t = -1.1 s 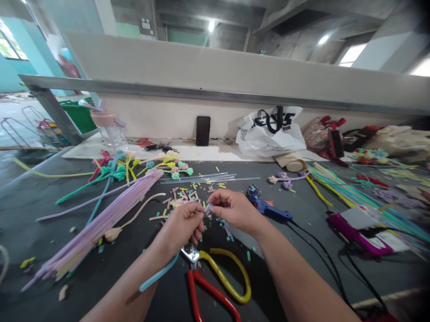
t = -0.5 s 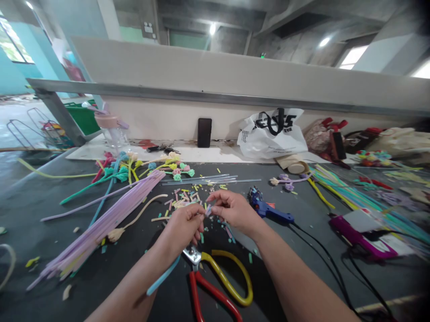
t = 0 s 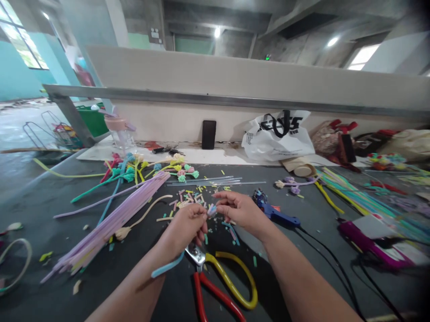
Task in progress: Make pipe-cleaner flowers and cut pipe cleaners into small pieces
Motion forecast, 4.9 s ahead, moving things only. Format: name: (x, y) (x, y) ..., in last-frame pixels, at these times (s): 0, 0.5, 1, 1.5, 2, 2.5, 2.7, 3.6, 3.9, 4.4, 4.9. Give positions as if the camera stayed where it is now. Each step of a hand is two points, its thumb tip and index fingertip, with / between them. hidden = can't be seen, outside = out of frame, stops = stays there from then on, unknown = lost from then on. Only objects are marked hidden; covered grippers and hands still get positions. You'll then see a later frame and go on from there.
right hand: (218, 208)/(213, 198) (219, 210)/(219, 211) (219, 210)/(220, 214) (218, 210)/(219, 214) (219, 207)/(217, 208) (221, 202)/(216, 201) (219, 204)/(214, 202) (220, 205)/(213, 200) (216, 212)/(212, 204) (216, 211)/(214, 206) (218, 211)/(212, 196)

